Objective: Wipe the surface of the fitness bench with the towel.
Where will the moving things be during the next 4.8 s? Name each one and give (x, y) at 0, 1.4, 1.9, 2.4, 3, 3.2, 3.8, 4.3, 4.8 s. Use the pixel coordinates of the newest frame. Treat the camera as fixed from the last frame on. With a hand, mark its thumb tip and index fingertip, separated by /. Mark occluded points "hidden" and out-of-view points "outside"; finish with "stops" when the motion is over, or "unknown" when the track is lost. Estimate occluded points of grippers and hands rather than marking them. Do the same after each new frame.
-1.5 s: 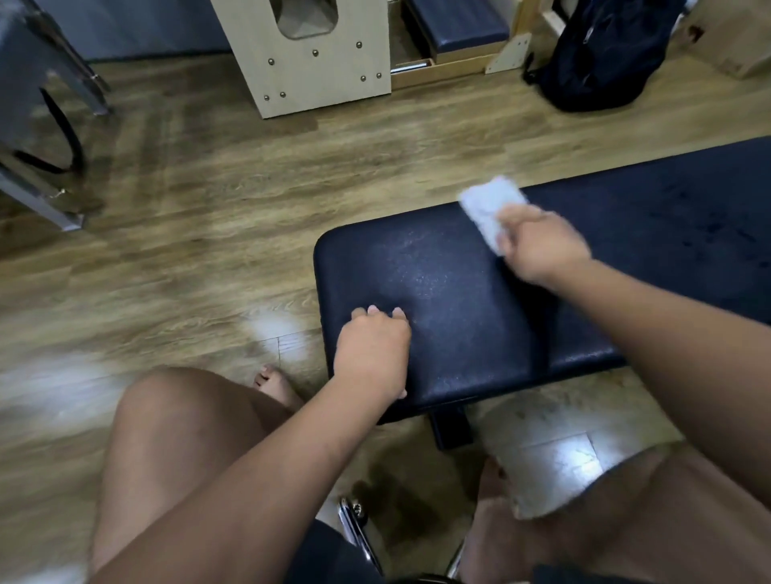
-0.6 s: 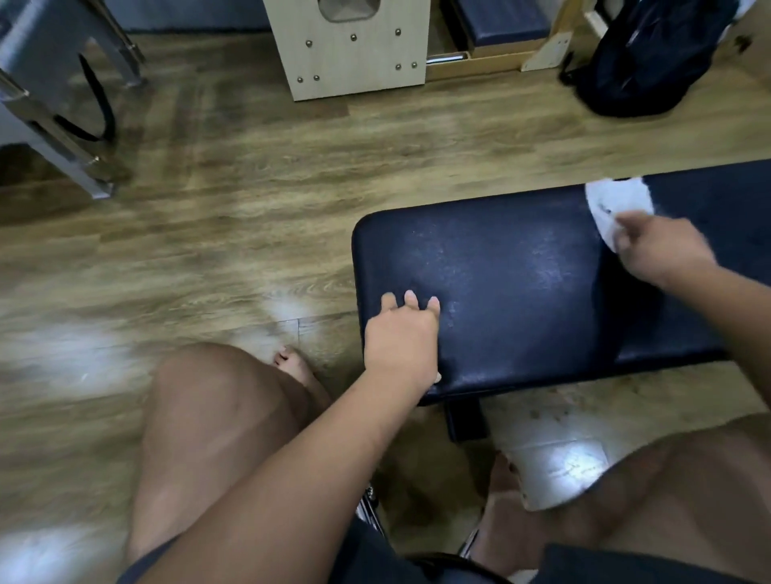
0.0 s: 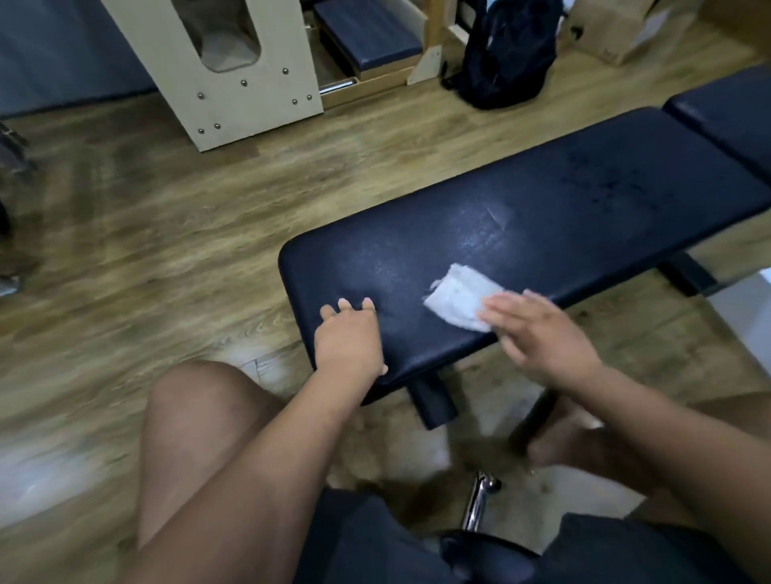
small white towel: (464, 297) (549, 262) (646, 218) (726, 186) (737, 167) (630, 202) (641, 177) (720, 146) (688, 144)
left hand: (377, 367)/(362, 301) (526, 318)/(494, 275) (534, 316)/(495, 275) (585, 273)/(543, 235) (580, 286)/(529, 221) (586, 287)/(527, 224) (587, 282)/(533, 221) stops
right hand: (504, 335)/(484, 318) (587, 293)/(567, 281) (646, 264)/(616, 239) (703, 214)/(701, 220) (746, 179)/(735, 180) (634, 229)/(622, 219) (643, 203)/(631, 200) (715, 156)/(711, 161) (701, 161)/(695, 163)

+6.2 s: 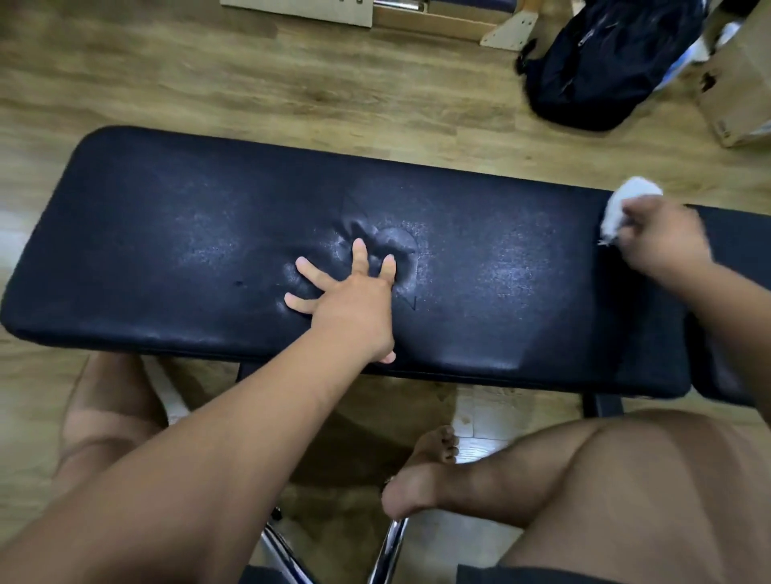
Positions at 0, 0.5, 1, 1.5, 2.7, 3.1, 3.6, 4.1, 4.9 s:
small white towel: (629, 205) (438, 272) (625, 330) (235, 296) (495, 301) (662, 321) (644, 281) (294, 221) (266, 145)
left hand: (385, 355)/(389, 254) (390, 357)/(392, 255) (390, 349)/(383, 266) (185, 362)/(175, 323) (272, 379)/(286, 308) (278, 386)/(290, 314) (263, 384)/(267, 309) (264, 382)/(267, 303) (289, 335)/(268, 270)
right hand: (623, 234)/(620, 237) (458, 319)/(447, 287) (601, 362)/(605, 338) (217, 348)/(216, 303) (515, 347)/(485, 316) (667, 364)/(640, 340) (618, 322)/(609, 303) (294, 265)/(270, 215) (317, 187)/(284, 151)

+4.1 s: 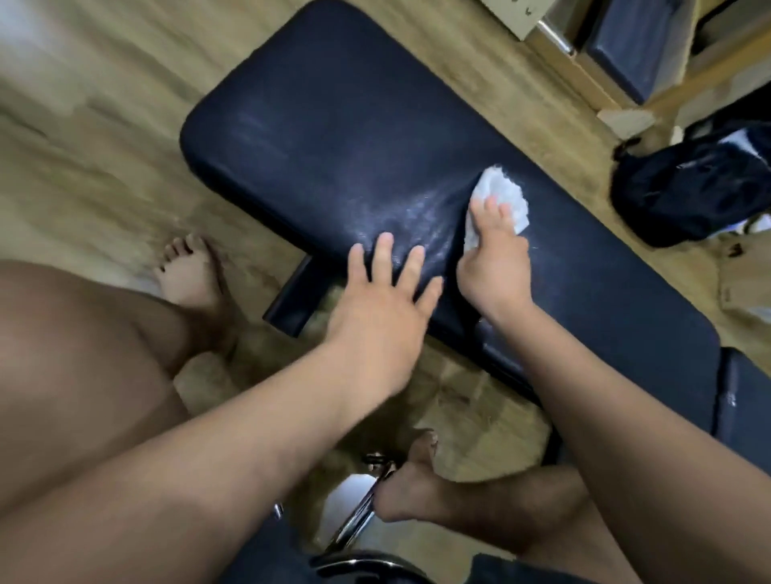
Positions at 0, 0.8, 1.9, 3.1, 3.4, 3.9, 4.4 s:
small white towel: (498, 202) (484, 113) (718, 465) (416, 297) (235, 170) (404, 282) (293, 186)
left hand: (405, 332)/(444, 263) (452, 303)/(461, 234) (431, 296)/(443, 233) (317, 277)/(321, 230) (252, 280)/(223, 209) (277, 273)/(256, 180) (249, 270)/(241, 170)
right hand: (473, 240)/(471, 182) (505, 177)/(492, 126) (679, 492)/(697, 480) (415, 325)/(426, 273) (242, 200)/(247, 130) (409, 318)/(422, 267) (298, 222)/(306, 162)

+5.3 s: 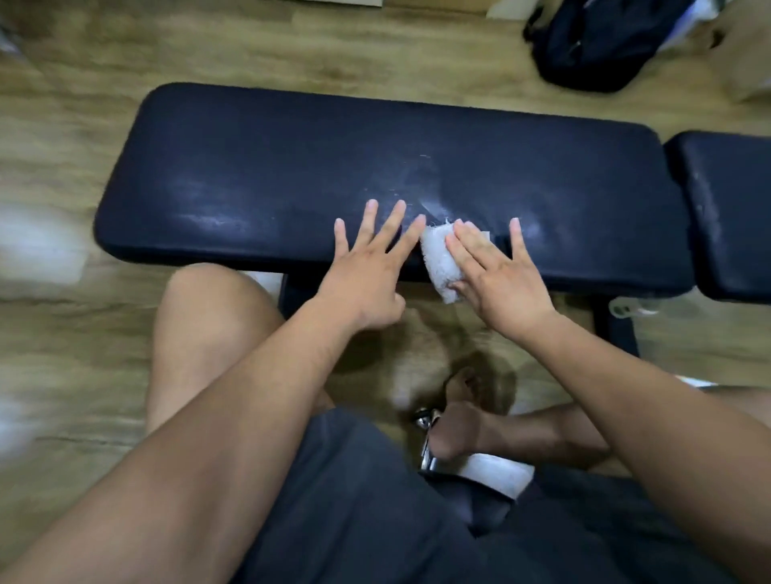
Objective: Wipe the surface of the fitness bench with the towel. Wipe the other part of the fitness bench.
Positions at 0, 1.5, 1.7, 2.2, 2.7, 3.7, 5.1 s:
small white towel: (443, 256) (559, 376) (584, 383) (582, 407) (552, 367) (704, 246) (697, 269)
left hand: (393, 295)/(416, 214) (528, 372)/(542, 338) (533, 385)/(563, 334) (557, 425)/(579, 382) (541, 355)/(540, 352) (532, 300)/(562, 232) (519, 292)/(562, 233)
right hand: (457, 281)/(454, 234) (559, 363)/(556, 337) (586, 354)/(553, 371) (583, 371)/(543, 428) (591, 349)/(548, 353) (708, 266)/(694, 275) (722, 279)/(696, 268)

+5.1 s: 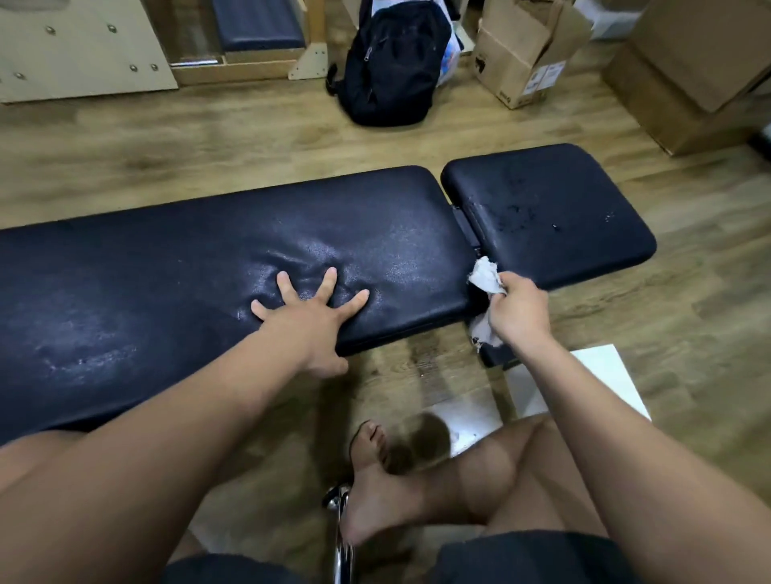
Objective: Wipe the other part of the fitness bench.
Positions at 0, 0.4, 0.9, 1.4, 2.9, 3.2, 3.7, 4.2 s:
small white towel: (487, 284) (436, 264) (408, 155) (434, 176) outside outside outside (16, 234)
left hand: (342, 362)/(365, 290) (348, 318)/(337, 277) (341, 319)/(330, 280) (341, 320)/(328, 281) (6, 503)/(0, 505) outside outside (79, 342)/(56, 300)
right hand: (504, 288)/(487, 282) (448, 272)/(438, 241) (418, 157)/(420, 159) (424, 161)/(436, 186) outside outside outside (66, 243)/(57, 218)

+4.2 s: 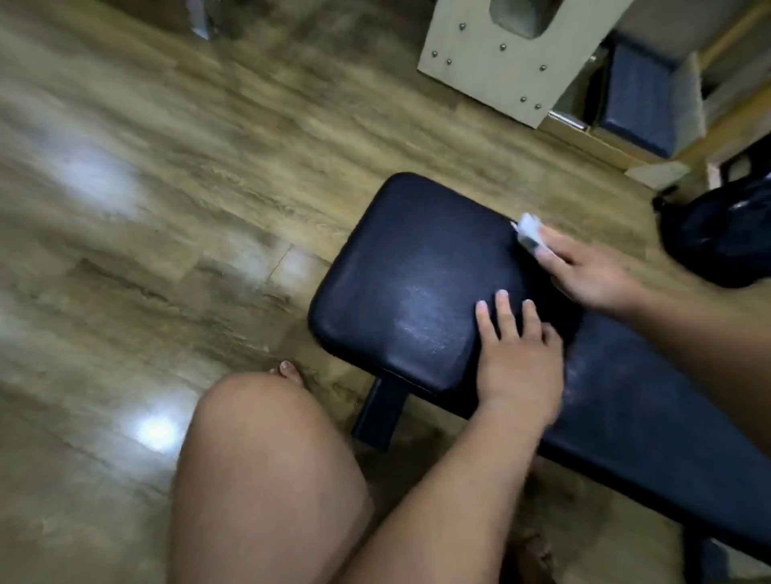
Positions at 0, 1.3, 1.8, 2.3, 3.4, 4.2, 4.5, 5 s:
small white towel: (530, 234) outside outside outside outside outside outside outside
left hand: (551, 361)/(544, 311) (693, 443)/(690, 403) outside outside outside outside outside outside
right hand: (572, 270)/(568, 243) outside outside outside outside outside outside outside

